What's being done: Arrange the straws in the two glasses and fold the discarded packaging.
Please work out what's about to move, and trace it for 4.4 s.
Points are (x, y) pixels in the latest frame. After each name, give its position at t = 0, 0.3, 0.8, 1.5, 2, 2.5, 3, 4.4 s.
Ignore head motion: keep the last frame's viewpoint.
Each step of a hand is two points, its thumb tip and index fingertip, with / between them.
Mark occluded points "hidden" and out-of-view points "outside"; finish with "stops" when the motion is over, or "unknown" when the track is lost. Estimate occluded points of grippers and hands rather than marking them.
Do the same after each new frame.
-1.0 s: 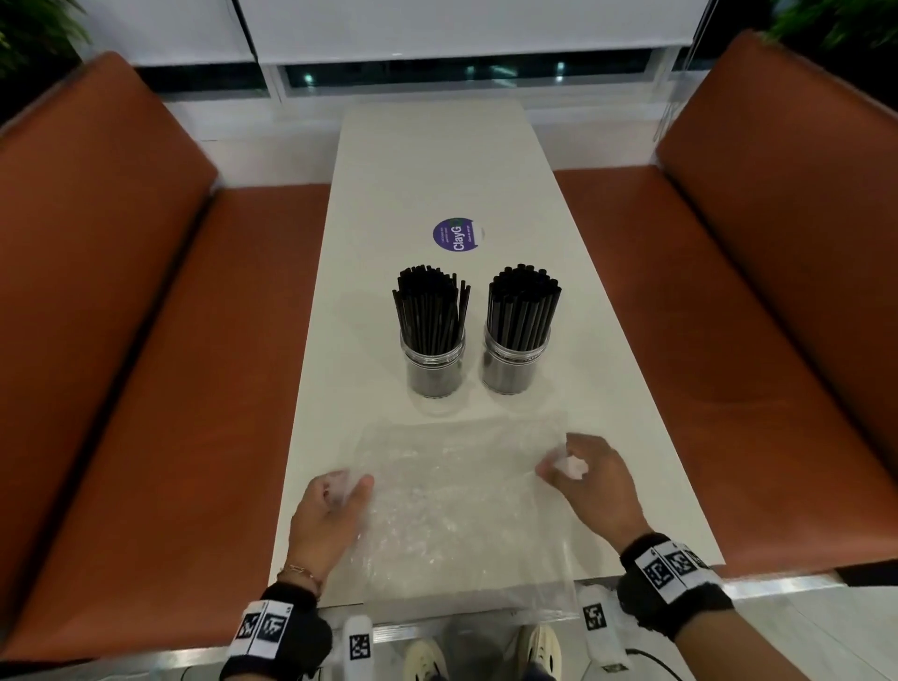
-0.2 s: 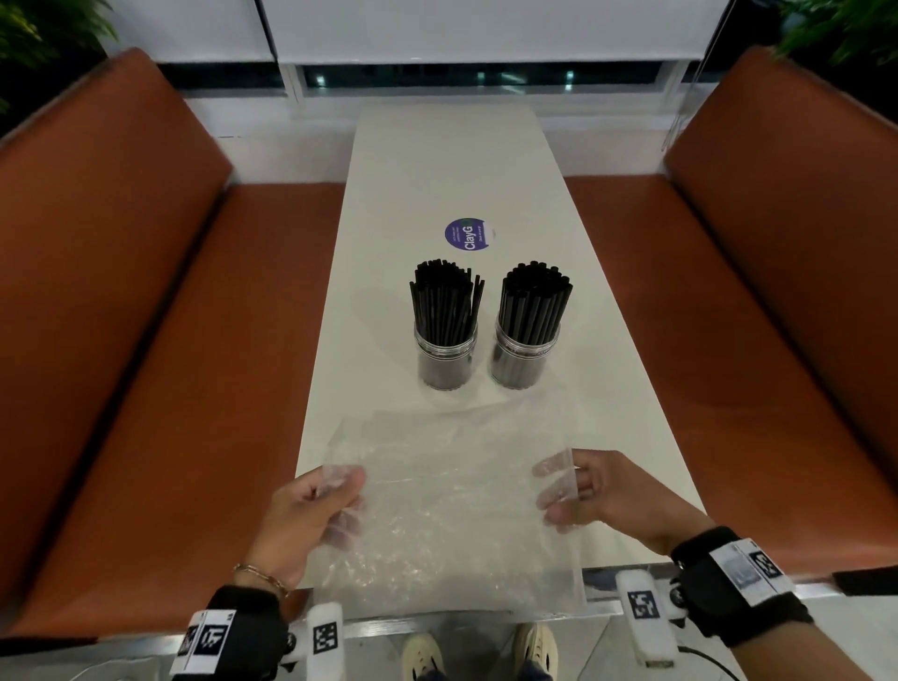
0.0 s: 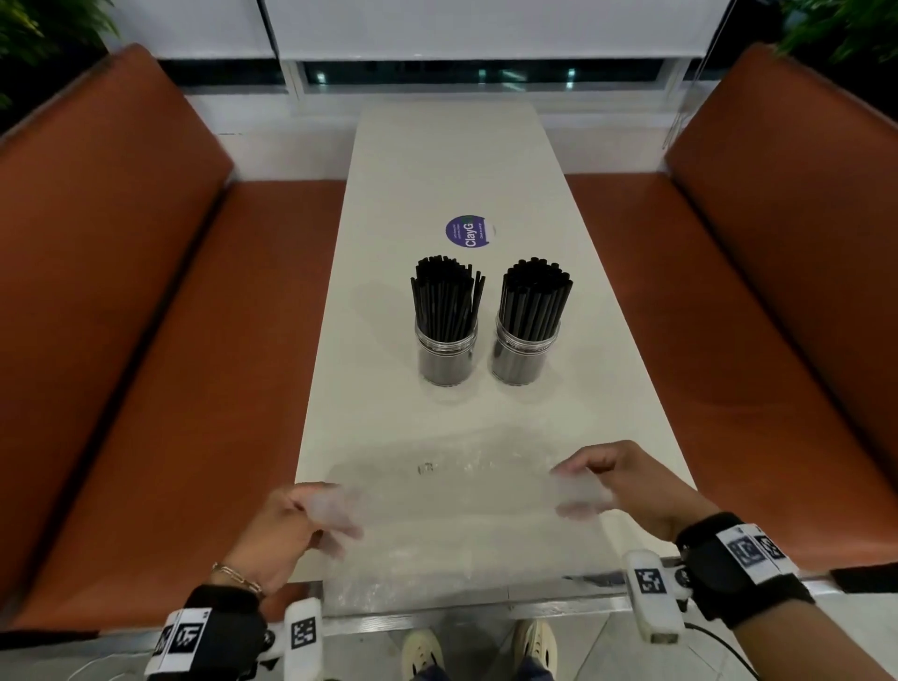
clear plastic packaging bag: (460, 517) (461, 512) (444, 505) (447, 487) (482, 494) (435, 480) (426, 567) (501, 535)
left hand: (342, 522)/(351, 520) (312, 474)/(349, 475) (375, 518)/(349, 509) (383, 495)/(341, 452) (478, 503)/(458, 478) (446, 470)/(434, 462) (390, 515)/(378, 508) (453, 479)/(498, 511)
right hand: (572, 490)/(554, 484) (599, 485)/(569, 497) (551, 446)/(535, 468) (523, 461)/(563, 433) (522, 454)/(522, 434) (465, 495)/(467, 432) (467, 478)/(443, 484) (548, 525)/(535, 519)

